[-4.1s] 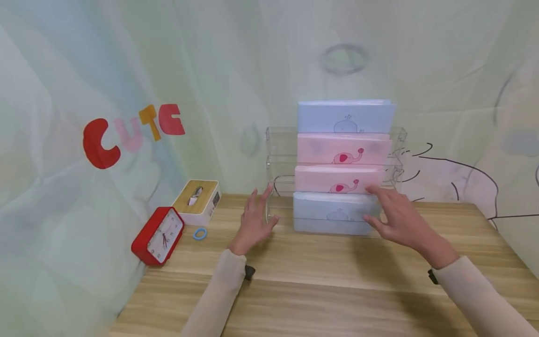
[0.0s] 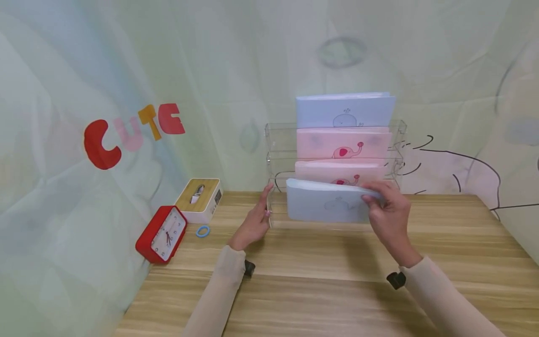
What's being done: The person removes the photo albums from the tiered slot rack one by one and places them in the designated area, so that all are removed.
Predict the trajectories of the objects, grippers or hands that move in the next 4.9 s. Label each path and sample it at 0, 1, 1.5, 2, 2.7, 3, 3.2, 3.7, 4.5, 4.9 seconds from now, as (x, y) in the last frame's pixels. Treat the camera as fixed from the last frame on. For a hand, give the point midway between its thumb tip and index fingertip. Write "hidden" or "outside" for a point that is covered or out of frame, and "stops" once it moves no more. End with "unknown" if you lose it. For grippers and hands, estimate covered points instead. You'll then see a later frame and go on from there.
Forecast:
blue whale photo album: (333, 202) (320, 230) (318, 237) (318, 240) (316, 238) (316, 239) (315, 242) (316, 247) (317, 251) (317, 251)
right hand: (351, 189) (335, 210) (335, 213) (329, 214) (325, 211) (325, 212) (323, 214) (321, 215) (324, 209) (333, 190)

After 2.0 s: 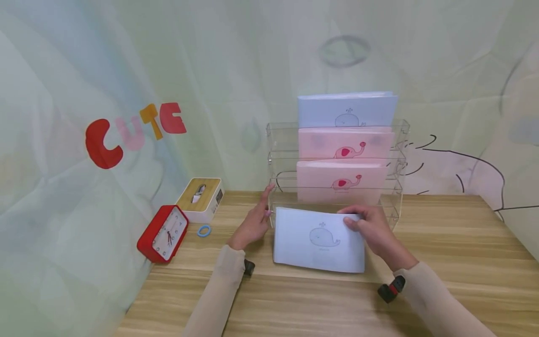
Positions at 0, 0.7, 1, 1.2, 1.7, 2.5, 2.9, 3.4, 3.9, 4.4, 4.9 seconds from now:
blue whale photo album: (319, 241) (317, 239) (317, 239) (317, 242) (317, 248) (319, 252) stops
right hand: (331, 215) (327, 211) (327, 212) (325, 214) (322, 216) (326, 209) (334, 190) (344, 171) (347, 169) (355, 167) (353, 169)

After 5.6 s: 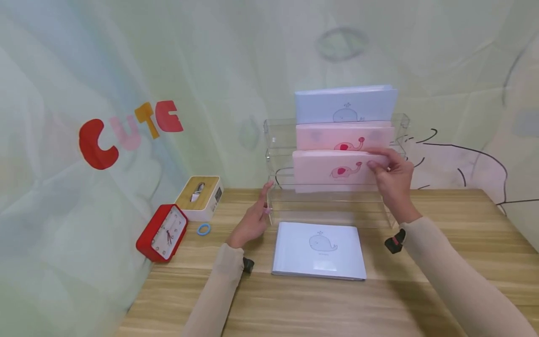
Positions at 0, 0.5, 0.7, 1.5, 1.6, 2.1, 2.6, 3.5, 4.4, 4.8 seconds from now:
pink elephant photo album: (340, 171) (362, 161) (370, 165) (396, 203) (401, 209) (414, 228) (418, 247) (416, 251) (411, 252) (411, 253)
right hand: (357, 153) (384, 144) (394, 145) (421, 178) (425, 183) (437, 201) (433, 215) (429, 221) (421, 221) (419, 213)

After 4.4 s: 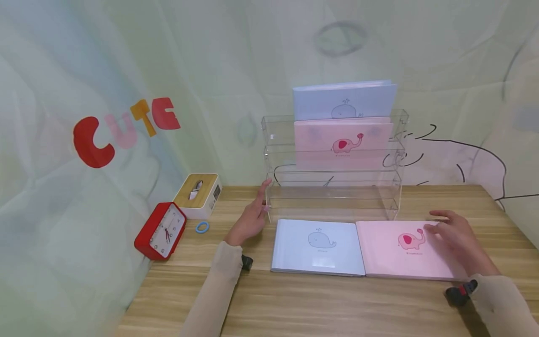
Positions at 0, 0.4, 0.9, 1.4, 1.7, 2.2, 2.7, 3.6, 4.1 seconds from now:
right hand: (419, 217) (418, 210) (417, 195) (406, 178) (400, 170) (397, 161) (388, 149) (379, 131) (367, 129)

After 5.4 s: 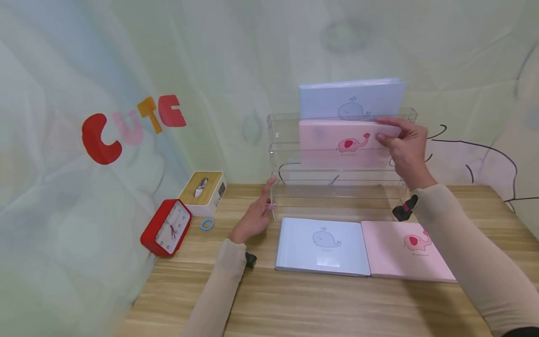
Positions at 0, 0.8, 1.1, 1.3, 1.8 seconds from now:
pink elephant photo album: (349, 144) (352, 142) (354, 132) (355, 131) (366, 126)
right hand: (364, 126) (371, 122) (374, 119) (376, 118) (392, 110)

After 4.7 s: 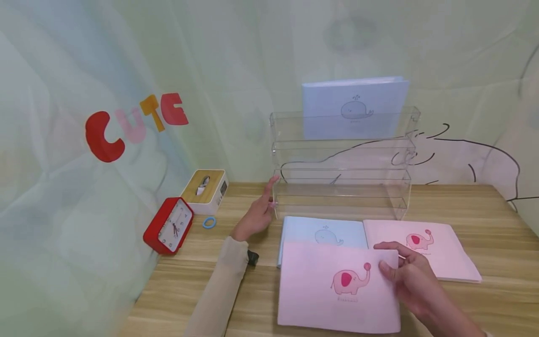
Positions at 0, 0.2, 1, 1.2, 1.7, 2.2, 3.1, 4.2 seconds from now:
pink elephant photo album: (339, 286) (337, 295) (332, 308) (330, 305) (328, 303) stops
right hand: (362, 254) (357, 261) (344, 273) (343, 272) (342, 269) (341, 270) (366, 252) (377, 195)

